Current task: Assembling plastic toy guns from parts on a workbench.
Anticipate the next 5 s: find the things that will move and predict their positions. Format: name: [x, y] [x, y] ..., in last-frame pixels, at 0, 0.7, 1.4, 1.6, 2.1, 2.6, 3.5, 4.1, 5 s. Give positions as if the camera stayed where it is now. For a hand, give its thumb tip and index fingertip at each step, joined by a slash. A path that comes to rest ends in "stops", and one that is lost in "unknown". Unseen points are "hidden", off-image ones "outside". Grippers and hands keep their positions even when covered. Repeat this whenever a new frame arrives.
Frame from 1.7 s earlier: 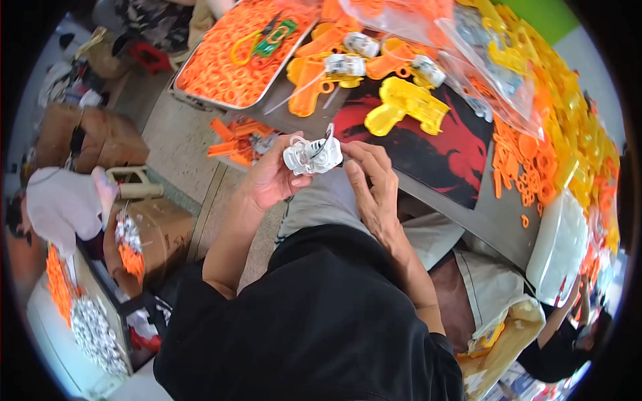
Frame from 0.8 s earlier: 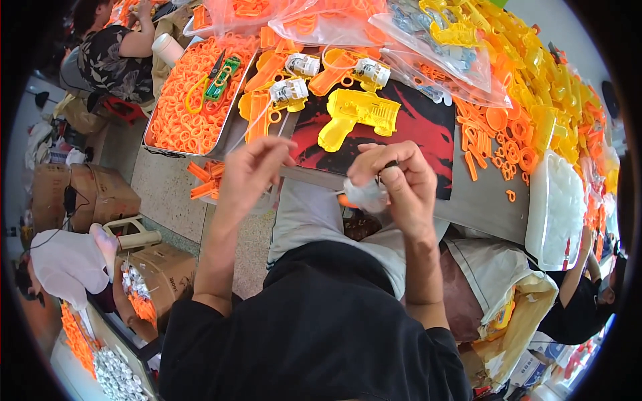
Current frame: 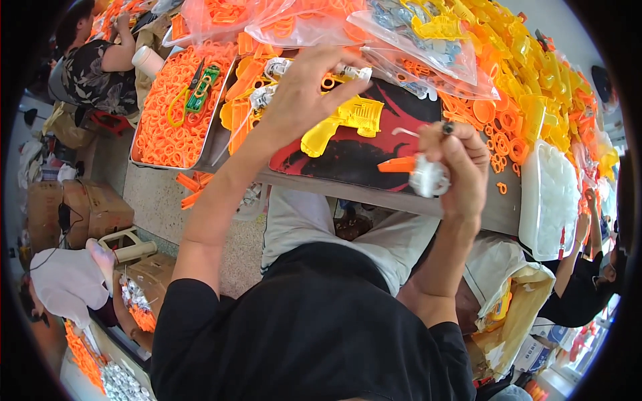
white motor mechanism with tube: [429, 177] [383, 151] [383, 151] [383, 151] [383, 151] hidden hidden [375, 124] [387, 117]
orange grip insert: [398, 165] [439, 155] [439, 155] [439, 155] [428, 150] [382, 112] [333, 121] [322, 119] [321, 134]
yellow toy gun shell half: [343, 120] [345, 120] [357, 124] [352, 124] [362, 128] stops
left hand: [363, 97]/[361, 77] [334, 116]/[335, 96] [346, 120]/[358, 104] [347, 124]/[352, 108] [360, 129]/[350, 127] [341, 122]/[333, 105] [340, 142]/[342, 128] [330, 136]/[331, 125] [364, 120]/[375, 99]
right hand: [449, 138]/[440, 133] [369, 127]/[370, 128] [373, 138]/[378, 140] [360, 138]/[373, 137] [433, 169]/[449, 155] [375, 136]/[382, 114] [363, 119]/[358, 108] [377, 124]/[377, 110] [387, 119]/[395, 107]

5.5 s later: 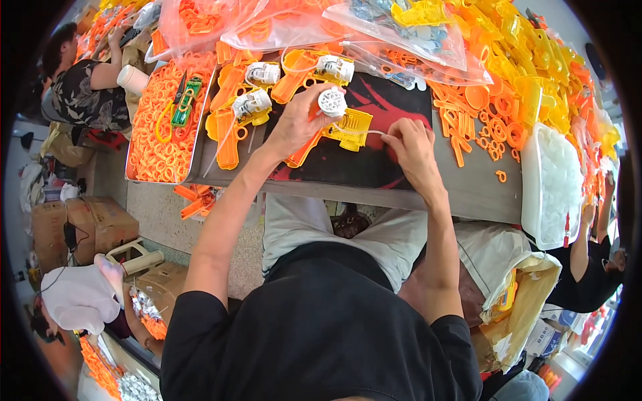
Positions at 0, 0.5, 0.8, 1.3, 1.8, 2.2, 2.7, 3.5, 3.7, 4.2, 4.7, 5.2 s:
white motor mechanism with tube: [332, 103] [341, 103] [340, 102] [343, 101] [343, 104] [356, 103] [352, 106] [356, 118] stops
orange ring trigger: [501, 176] [501, 176] [501, 176] [501, 176] [501, 176] [501, 176] [501, 176] [449, 164] [433, 160] [375, 158] [331, 141] [339, 130]
left hand: [341, 119]/[337, 88] [343, 118]/[343, 87] [341, 118]/[340, 89] [342, 118]/[342, 89] [336, 112]/[343, 83] [344, 115]/[358, 90] [344, 117]/[354, 89] [355, 123]/[353, 99] [335, 141]/[325, 118] [328, 126]/[322, 117] [335, 125]/[326, 116] [329, 122]/[326, 110]
right hand: [381, 146]/[389, 138] [348, 139]/[345, 131] [345, 138]/[347, 129] [346, 138]/[351, 126] [350, 142]/[371, 89] [351, 137]/[374, 86] [342, 133]/[371, 85] [503, 178]/[506, 173] [443, 160]/[444, 153] [372, 170]/[375, 155] [342, 152]/[339, 138] [345, 154]/[342, 130]

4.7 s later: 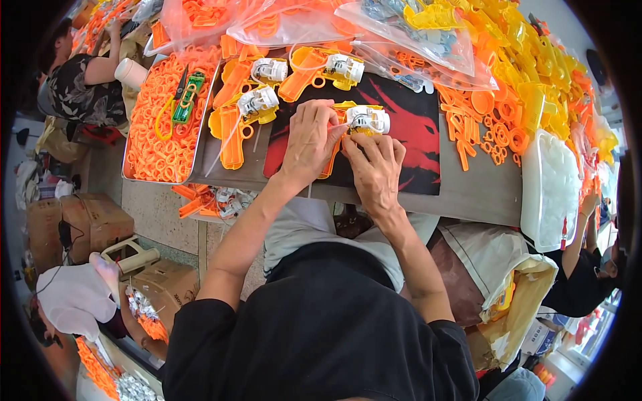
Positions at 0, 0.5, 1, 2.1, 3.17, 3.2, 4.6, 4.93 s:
white motor mechanism with tube: [368, 121] [368, 121] [353, 117] [427, 115] [422, 71] stops
orange grip insert: [332, 148] [332, 148] [297, 139] [384, 131] [387, 77] stops
yellow toy gun shell half: [348, 118] [348, 118] [334, 114] [392, 114] [402, 71] stops
orange ring trigger: [343, 143] [403, 84] stops
left hand: [344, 126]/[335, 117] [337, 123]/[336, 111] [346, 130]/[345, 124] [333, 101]/[334, 69] [322, 101]/[324, 69] [323, 103]/[326, 71] [333, 112]/[336, 79] [338, 112]/[340, 79]
right hand: [350, 154]/[348, 140] [354, 156]/[352, 133] [357, 132]/[361, 112] [388, 126]/[393, 98] [520, 54]/[535, 65] [523, 54]/[536, 66] outside outside

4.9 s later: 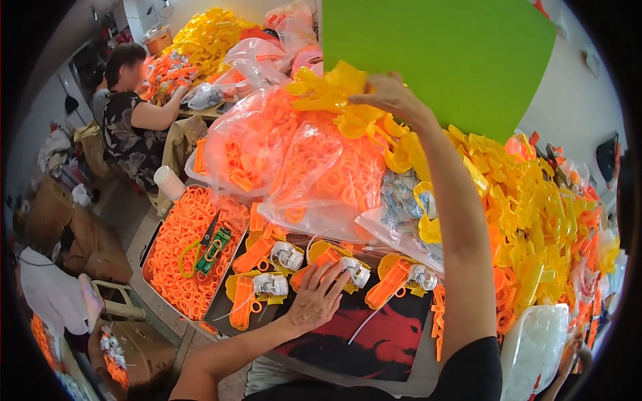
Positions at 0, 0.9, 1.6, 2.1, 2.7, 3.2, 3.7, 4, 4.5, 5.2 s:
yellow toy gun shell half: [409, 153] [409, 153] [409, 153] [409, 153] [409, 153] [429, 209] [391, 340] [390, 341] [373, 339] [312, 317]
yellow toy gun shell half: [344, 82] [375, 118] [413, 119] [467, 147] [465, 145] hidden hidden hidden hidden hidden
yellow toy gun shell half: hidden hidden hidden [414, 114] [380, 104] [377, 98] [373, 76] [379, 79] hidden hidden
left hand: [341, 298]/[350, 273] [366, 265]/[379, 247] [391, 103]/[397, 90] [390, 115]/[397, 110] [367, 159]/[389, 139] [377, 143]/[381, 129] [359, 76]/[356, 67] [324, 84]/[334, 79] [415, 169]/[411, 162] [294, 341]/[304, 333]
right hand: [358, 102]/[372, 88] [377, 142]/[384, 103] [423, 133]/[435, 112] [475, 167]/[476, 148] [455, 177]/[462, 156] [423, 260]/[431, 246] [360, 371]/[371, 362] [360, 370]/[367, 362] [343, 366]/[346, 360] [401, 319]/[406, 315]

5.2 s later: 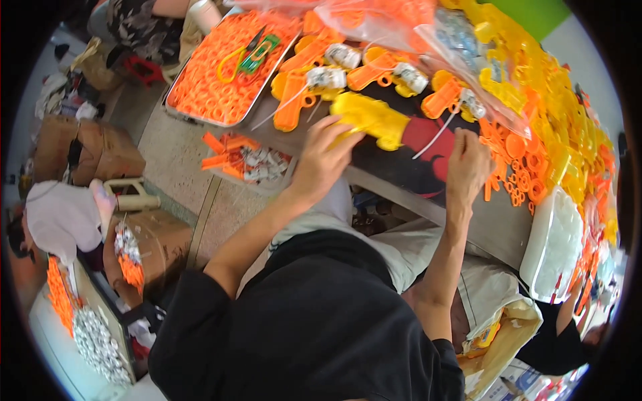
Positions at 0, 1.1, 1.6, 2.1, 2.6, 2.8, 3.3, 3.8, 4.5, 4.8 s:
yellow toy gun shell half: [367, 118] [375, 108] [375, 108] [375, 108] [386, 120] [383, 120] [400, 118] [385, 127] [400, 124] [400, 124]
white motor mechanism with tube: hidden [221, 150] [286, 157] [441, 178] hidden hidden hidden [413, 153] stops
orange grip insert: hidden [205, 139] [324, 173] [401, 189] [466, 165] [466, 165] [466, 165] [466, 165] [446, 167] [449, 170]
left hand: [344, 151]/[360, 133] [233, 154]/[226, 141] [285, 160]/[291, 134] [358, 116]/[353, 84] [380, 113]/[383, 93] [378, 121]/[380, 100] [385, 114]/[392, 97] [382, 124]/[387, 110] [395, 132]/[382, 129] [393, 137]/[384, 133]
right hand: [457, 132]/[459, 134] [407, 146]/[408, 133] [328, 159]/[325, 146] [487, 158]/[467, 151] [408, 133]/[407, 133] [405, 136]/[407, 137] [406, 140]/[412, 142] [398, 140]/[404, 143] [453, 181]/[464, 162] [458, 179]/[466, 173]

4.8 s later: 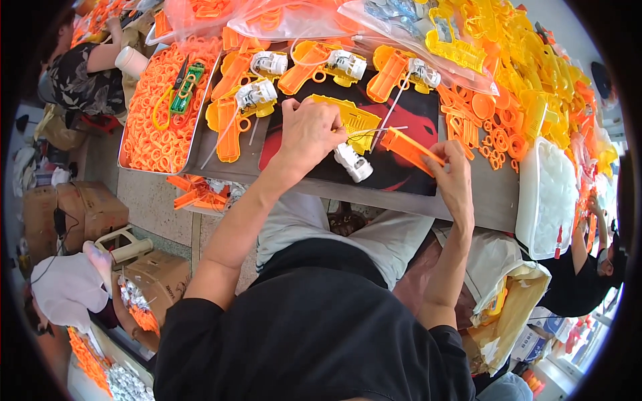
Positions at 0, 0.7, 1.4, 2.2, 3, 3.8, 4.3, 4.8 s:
white motor mechanism with tube: [353, 162] [353, 162] [351, 122] [362, 130] [377, 125] [379, 128] [381, 127] [364, 122]
orange grip insert: [411, 151] [321, 132] [319, 121] [317, 125] [317, 121] [310, 124] stops
left hand: [342, 132]/[331, 130] [327, 144]/[322, 121] [322, 133]/[317, 108] [320, 137]/[317, 111] [325, 133]/[324, 123] [349, 107]/[344, 102] [303, 100]/[304, 87] [333, 133]/[341, 123]
right hand: [425, 157]/[433, 148] [337, 181]/[354, 154] [354, 118]/[356, 107] [359, 113]/[352, 105] [376, 141]/[389, 115] [367, 145]/[381, 118] [368, 144]/[382, 117] [357, 137]/[371, 106]

